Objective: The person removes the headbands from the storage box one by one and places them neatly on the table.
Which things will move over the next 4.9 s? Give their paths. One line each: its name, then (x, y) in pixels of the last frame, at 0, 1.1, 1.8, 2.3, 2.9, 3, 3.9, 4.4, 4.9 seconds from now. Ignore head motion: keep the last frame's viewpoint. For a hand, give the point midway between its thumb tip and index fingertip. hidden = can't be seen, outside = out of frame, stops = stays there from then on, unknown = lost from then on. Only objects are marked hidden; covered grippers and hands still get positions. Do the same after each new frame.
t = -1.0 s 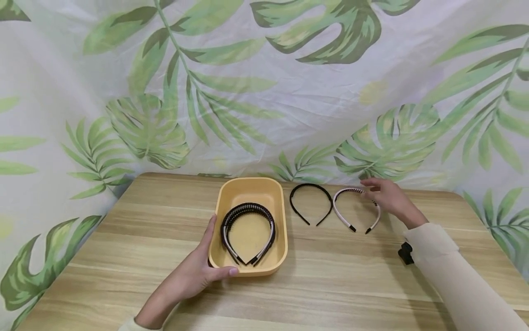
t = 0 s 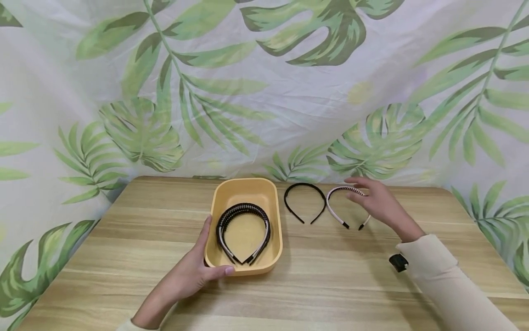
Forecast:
right hand: (334, 186) (323, 189) (301, 192) (283, 197) (269, 200) (266, 200) (248, 201) (243, 201) (239, 201)

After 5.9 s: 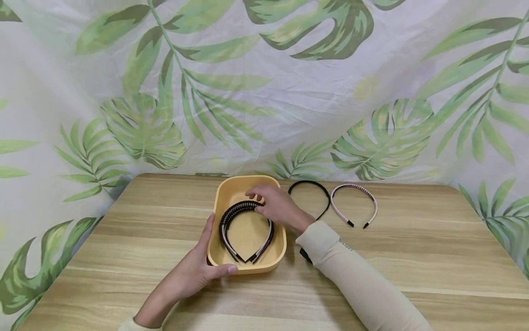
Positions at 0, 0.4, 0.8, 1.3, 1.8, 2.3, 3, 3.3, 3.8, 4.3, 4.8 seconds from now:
black toothed headband: (246, 228) (246, 228) (246, 228) (247, 229) (247, 227) (247, 227) (250, 224) (251, 222) (258, 218) (272, 214) (286, 213)
right hand: (241, 202) (241, 202) (242, 204) (241, 203) (240, 202) (240, 201) (243, 196) (245, 194) (252, 190) (266, 187) (278, 185)

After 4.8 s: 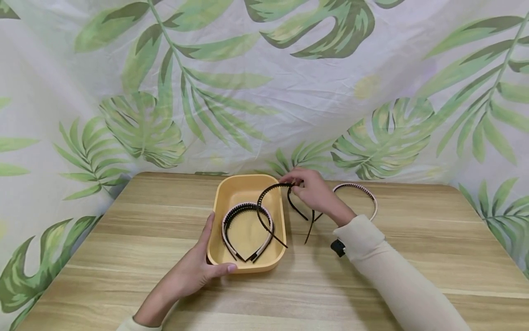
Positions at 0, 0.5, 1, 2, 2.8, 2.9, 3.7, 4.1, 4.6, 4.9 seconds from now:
black toothed headband: (286, 212) (304, 211) (320, 208) (351, 207) (371, 207) (373, 206) (390, 206) (397, 207) (401, 207) (403, 209)
right hand: (278, 184) (294, 184) (310, 182) (340, 183) (360, 183) (362, 183) (380, 183) (387, 185) (392, 186) (394, 187)

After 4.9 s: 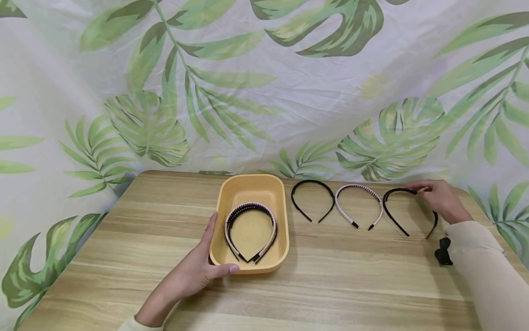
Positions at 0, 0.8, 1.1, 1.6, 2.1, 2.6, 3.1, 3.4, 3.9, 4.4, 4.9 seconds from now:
right hand: (401, 189) (403, 192) (403, 192) (407, 190) (400, 188) (387, 186) (370, 187) (359, 189) (345, 194) (329, 199) (310, 200)

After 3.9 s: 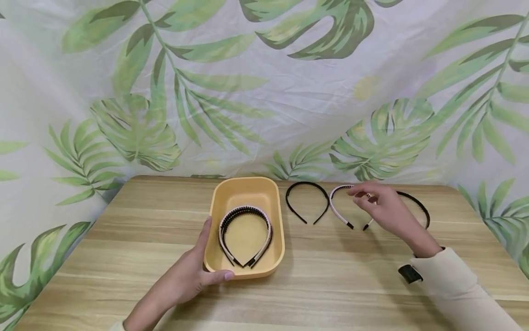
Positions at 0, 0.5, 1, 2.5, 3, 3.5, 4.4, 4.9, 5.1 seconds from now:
right hand: (339, 195) (323, 201) (304, 202) (257, 205) (245, 206) (241, 204) stops

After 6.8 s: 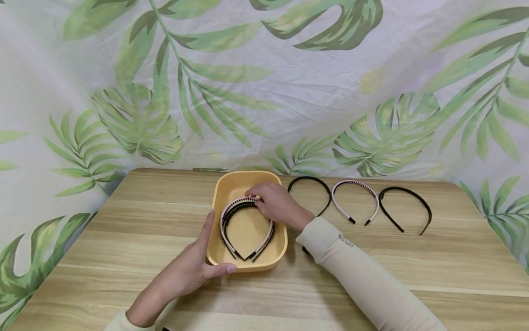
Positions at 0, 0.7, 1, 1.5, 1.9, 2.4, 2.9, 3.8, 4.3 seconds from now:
pink headband with black tips: (246, 226) (246, 225) (246, 225) (245, 223) (246, 220) (249, 221) (257, 219) (277, 219) (286, 220)
right hand: (241, 198) (241, 198) (241, 198) (241, 196) (242, 195) (243, 195) (251, 193) (268, 190) (277, 189)

